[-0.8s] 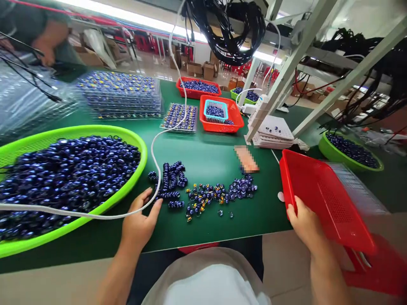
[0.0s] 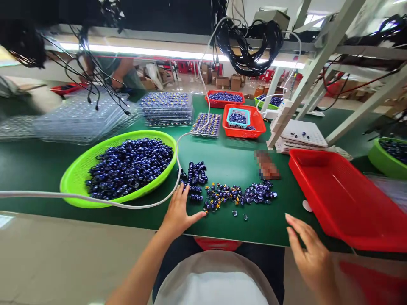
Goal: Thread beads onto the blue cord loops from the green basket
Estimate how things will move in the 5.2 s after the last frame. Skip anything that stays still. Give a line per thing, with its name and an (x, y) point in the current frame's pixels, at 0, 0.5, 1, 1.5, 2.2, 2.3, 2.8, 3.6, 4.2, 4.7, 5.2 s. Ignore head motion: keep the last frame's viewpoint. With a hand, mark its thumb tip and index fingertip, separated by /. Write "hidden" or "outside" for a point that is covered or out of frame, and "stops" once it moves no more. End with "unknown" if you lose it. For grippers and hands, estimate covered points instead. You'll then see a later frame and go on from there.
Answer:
blue and gold bead piece: hidden hidden hidden hidden hidden hidden (232, 206) (229, 212) (228, 209) (227, 225) (228, 226)
stacked row of blue rings: (196, 197) (196, 197) (196, 197) (196, 197) (196, 197) (196, 197) (196, 197) (196, 197) (196, 197) (196, 197) (196, 207)
left hand: (203, 210)/(190, 185) (192, 185)/(184, 172) (189, 164)/(190, 161) (183, 184)/(183, 175) (217, 209)/(222, 198) (216, 210)/(221, 199) (230, 211)/(234, 197) (228, 216)/(227, 210) (224, 212)/(229, 207) (223, 232)/(231, 227) (191, 214)/(191, 207)
right hand: (289, 231)/(285, 217) (233, 197)/(227, 186) (187, 169)/(191, 162) (232, 195)/(225, 188) (232, 201)/(231, 200) (233, 200)/(230, 201) (238, 208)/(236, 211) (239, 220)/(232, 209) (231, 213)/(231, 213) (230, 227)/(228, 229) (233, 225)/(233, 230)

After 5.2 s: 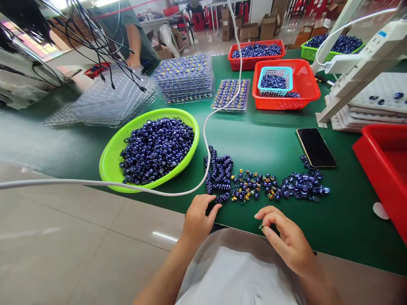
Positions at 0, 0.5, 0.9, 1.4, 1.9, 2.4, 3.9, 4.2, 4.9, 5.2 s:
blue and gold bead piece: (261, 227) (257, 221) (257, 222) (260, 224) (263, 221) (259, 215) (256, 217) (259, 215) stops
blue loop ring: hidden (219, 204) (251, 203) (256, 203) (254, 212) (259, 213) (256, 211) (260, 210) stops
left hand: (217, 204)/(216, 198) (225, 207)/(224, 203) (254, 208)/(251, 203) (255, 205)/(257, 201) (257, 217)/(260, 211) (259, 219)/(268, 211) (258, 212)/(257, 210) (263, 212)/(263, 210) (260, 210)/(262, 205) (259, 212)/(262, 208)
right hand: (268, 227)/(268, 233) (260, 222)/(259, 227) (262, 225)/(259, 226) (268, 228)/(265, 229) (269, 222)/(268, 225) (262, 215)/(264, 220) (266, 223)/(260, 218) (265, 219)/(260, 218) (269, 214)/(266, 212) (267, 213)/(265, 215)

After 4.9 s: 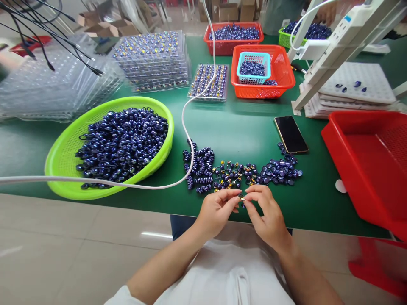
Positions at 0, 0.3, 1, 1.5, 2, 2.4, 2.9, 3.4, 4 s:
blue and gold bead piece: (242, 202) (240, 201) (232, 207) (239, 207) (240, 208) (239, 209) (241, 209) (240, 209) (236, 198)
blue loop ring: (240, 197) (239, 198) (232, 201) (238, 202) (239, 203) (239, 204) (241, 205) (240, 205) (237, 195)
left hand: (240, 199)/(243, 194) (239, 202)/(242, 197) (234, 200)/(234, 200) (238, 202)/(239, 201) (237, 205)/(241, 203) (236, 206)/(241, 203) (237, 208)/(241, 205) (237, 208)/(242, 207) (237, 196)/(238, 191)
right hand: (248, 202)/(245, 201) (246, 201)/(244, 204) (245, 206)/(237, 202) (248, 212)/(242, 206) (247, 209)/(243, 203) (247, 209)/(241, 205) (245, 206)/(242, 207) (243, 206)/(240, 209) (270, 190)/(266, 184)

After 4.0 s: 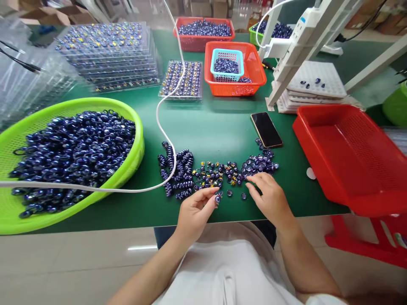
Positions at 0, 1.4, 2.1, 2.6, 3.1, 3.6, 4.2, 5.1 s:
blue and gold bead piece: (217, 200) (215, 201) (218, 203) (222, 204) (222, 207) (223, 209) (222, 215) (223, 212)
blue loop ring: (218, 197) (217, 197) (219, 198) (222, 200) (220, 202) (220, 204) (220, 209) (222, 205)
blue round cap: (249, 179) (220, 195) (220, 197) (223, 199) (220, 201) (220, 203) (220, 208) (223, 204)
left hand: (217, 197)/(219, 192) (219, 197)/(219, 195) (218, 199)/(219, 194) (217, 203)/(224, 196) (218, 208)/(222, 200) (218, 210)/(222, 204) (217, 215)/(222, 207) (219, 209)/(223, 203)
right hand: (250, 187)/(246, 181) (229, 200)/(220, 196) (224, 200)/(224, 199) (226, 200)/(225, 199) (226, 204)/(224, 202) (224, 205)/(222, 200) (225, 212)/(218, 203) (227, 208)/(222, 204)

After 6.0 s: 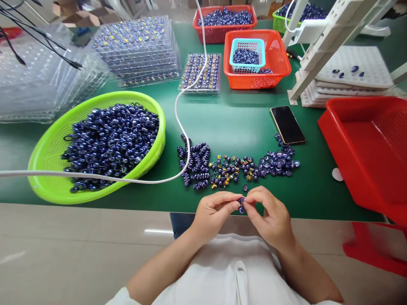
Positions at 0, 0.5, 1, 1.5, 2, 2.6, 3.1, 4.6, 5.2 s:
left hand: (240, 203)/(243, 199) (239, 206)/(244, 201) (243, 205)/(243, 201) (240, 205)/(240, 201) (240, 203)/(240, 199) (242, 206)/(240, 200) (234, 207)/(240, 204) (246, 200)/(241, 203) (248, 221)/(249, 196)
right hand: (247, 204)/(246, 205) (245, 202)/(242, 200) (247, 203)/(247, 201) (249, 207)/(246, 205) (247, 205)/(246, 205) (247, 203)/(246, 204) (242, 204)/(237, 201) (247, 204)/(245, 200) (245, 213)/(239, 209)

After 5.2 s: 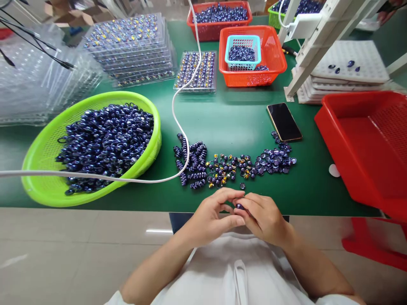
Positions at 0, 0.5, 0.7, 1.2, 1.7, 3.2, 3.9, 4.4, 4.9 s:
blue and gold bead piece: (239, 207) (235, 210) (234, 209) (229, 212) hidden hidden hidden hidden hidden
blue loop ring: (239, 206) (235, 210) (234, 209) (229, 207) hidden hidden hidden hidden hidden
blue round cap: (240, 206) (235, 210) (234, 209) (230, 206) hidden hidden hidden hidden hidden
blue and gold bead piece: hidden hidden hidden hidden (253, 174) (243, 193) (233, 199) (237, 205) (231, 206)
left hand: (244, 219)/(245, 194) (242, 221)/(244, 204) (240, 220)/(242, 204) (229, 219)/(228, 195) unknown
right hand: (241, 211)/(234, 208) (237, 216)/(233, 216) (235, 215)/(232, 215) (231, 211)/(222, 198) (259, 180)/(253, 172) (248, 194)/(243, 192) (240, 206)/(235, 200) (242, 206)/(237, 206) (238, 207)/(233, 208)

